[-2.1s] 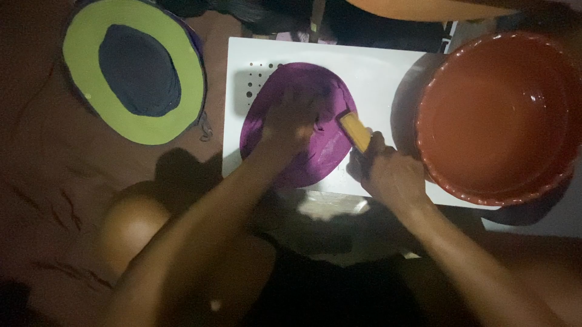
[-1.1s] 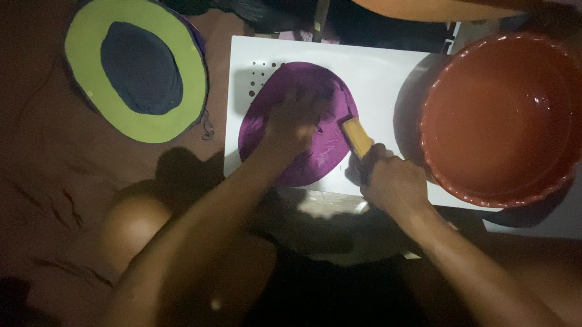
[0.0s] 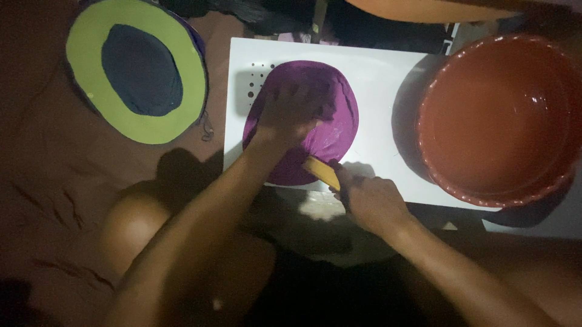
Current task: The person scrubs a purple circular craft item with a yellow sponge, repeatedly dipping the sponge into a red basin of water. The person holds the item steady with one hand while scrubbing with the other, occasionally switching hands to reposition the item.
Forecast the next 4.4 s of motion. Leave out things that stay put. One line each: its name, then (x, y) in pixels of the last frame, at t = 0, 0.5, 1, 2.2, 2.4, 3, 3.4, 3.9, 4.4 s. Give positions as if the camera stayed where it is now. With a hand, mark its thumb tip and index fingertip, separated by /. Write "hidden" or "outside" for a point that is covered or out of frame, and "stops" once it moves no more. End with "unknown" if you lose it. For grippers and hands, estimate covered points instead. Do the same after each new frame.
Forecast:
yellow scrub brush: (323, 173) (330, 164) (338, 153) (331, 172) (338, 144) (349, 132) (337, 146) (336, 148) (374, 131)
left hand: (318, 121)/(321, 94) (315, 117)/(322, 95) (298, 118)/(318, 102) (300, 118)/(319, 101) (299, 118)/(318, 103) (302, 116)/(320, 102) (301, 116)/(319, 103) (307, 120)/(324, 104) (301, 121)/(319, 102)
right hand: (335, 187)/(344, 180) (358, 184)/(367, 176) (355, 163)/(371, 162) (354, 166)/(358, 163) (360, 172)/(362, 144) (360, 168)/(371, 142) (354, 175)/(370, 155) (360, 160)/(368, 161) (400, 151)/(392, 134)

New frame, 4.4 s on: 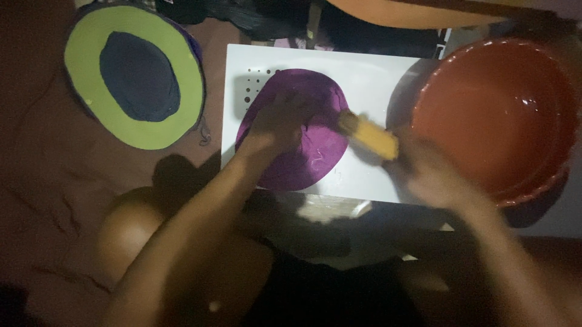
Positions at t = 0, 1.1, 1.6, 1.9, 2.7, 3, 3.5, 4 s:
yellow scrub brush: (370, 136) (492, 96) (539, 99) (516, 82) (325, 155) (333, 144) (318, 167) (308, 175)
left hand: (298, 126)/(316, 108) (310, 136)/(305, 106) (303, 130)/(325, 105) (307, 122)/(299, 106) (302, 109)/(309, 101) (309, 111)/(309, 99) (308, 121)/(308, 109) (309, 119)/(312, 107)
right hand: (395, 156)/(388, 139) (463, 90)/(504, 119) (519, 104)/(534, 46) (522, 71)/(495, 64) (333, 166)/(338, 149) (341, 166)/(346, 136) (338, 165)/(334, 145) (328, 179)/(319, 170)

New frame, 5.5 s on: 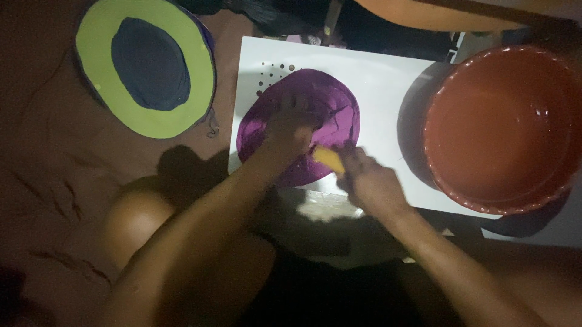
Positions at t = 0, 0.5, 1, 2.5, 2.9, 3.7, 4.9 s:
purple fabric hat: (299, 128) (297, 130) (298, 130) (287, 130) (289, 130) (291, 133) (299, 132)
yellow scrub brush: (328, 159) (340, 149) (364, 134) (327, 157) (336, 148) (362, 126) (333, 144)
left hand: (315, 132)/(311, 119) (321, 130)/(312, 110) (316, 126)/(311, 116) (317, 126)/(321, 103) (327, 132)/(320, 111) (321, 117)/(312, 104) (320, 126)/(328, 113)
right hand: (342, 180)/(341, 155) (343, 167)/(356, 142) (371, 161)/(382, 134) (340, 189)/(348, 179) (351, 179)/(356, 143) (355, 146)/(378, 126) (341, 171)/(349, 134)

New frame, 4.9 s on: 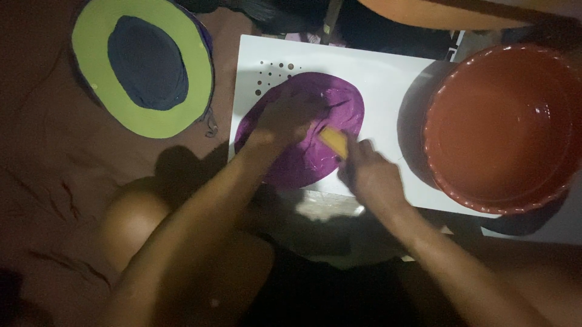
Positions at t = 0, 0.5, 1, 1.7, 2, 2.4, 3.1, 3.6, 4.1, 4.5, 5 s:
yellow scrub brush: (334, 142) (322, 157) (319, 163) (319, 169) (324, 157) (346, 136) (318, 168) (313, 170) (310, 174) (333, 146) (332, 149)
left hand: (320, 124)/(328, 111) (316, 117)/(323, 104) (316, 123)/(323, 112) (311, 123)/(320, 109) (313, 124)/(319, 108) (314, 119)/(322, 110) (316, 104)/(322, 89) (313, 118)/(325, 110) (315, 117)/(324, 108) (314, 119)/(321, 109) (311, 121)/(321, 110)
right hand: (341, 169)/(350, 132) (336, 181)/(335, 149) (334, 186)/(333, 156) (331, 182)/(329, 156) (344, 192)/(343, 174) (362, 173)/(364, 136) (331, 186)/(331, 162) (335, 178)/(341, 164) (331, 197)/(329, 182) (356, 180)/(352, 150) (357, 182)/(356, 161)

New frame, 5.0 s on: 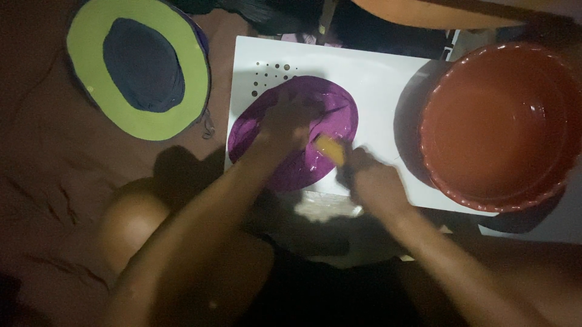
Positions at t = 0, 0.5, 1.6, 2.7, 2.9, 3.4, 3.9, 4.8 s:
yellow scrub brush: (331, 150) (316, 168) (314, 172) (352, 117) (326, 140) (318, 155) (321, 146) (322, 145)
left hand: (310, 122)/(319, 110) (305, 122)/(319, 107) (309, 109)/(318, 106) (314, 142)/(320, 107) (312, 141)/(319, 105) (308, 144)/(321, 107) stops
right hand: (356, 182)/(354, 161) (339, 192)/(332, 169) (333, 186)/(326, 165) (351, 140)/(368, 117) (330, 161)/(337, 137) (324, 179)/(330, 154) (325, 169)/(333, 142) (326, 179)/(337, 138)

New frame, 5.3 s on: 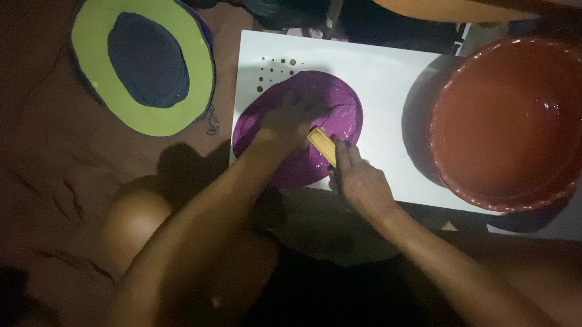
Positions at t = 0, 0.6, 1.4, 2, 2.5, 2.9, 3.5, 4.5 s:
yellow scrub brush: (323, 146) (326, 137) (325, 142) (327, 137) stops
left hand: (311, 136)/(324, 106) (310, 135)/(321, 105) (315, 131)/(323, 106) (315, 121)/(323, 98) (313, 130)/(315, 100) (317, 128)/(320, 99) (319, 115)/(322, 101) (318, 118)/(324, 97)
right hand: (332, 178)/(338, 139) (336, 168)/(339, 126) (332, 178)/(337, 133) (334, 168)/(340, 129) (338, 167)/(342, 125) (333, 171)/(336, 134) (337, 166)/(338, 126) (335, 169)/(343, 129)

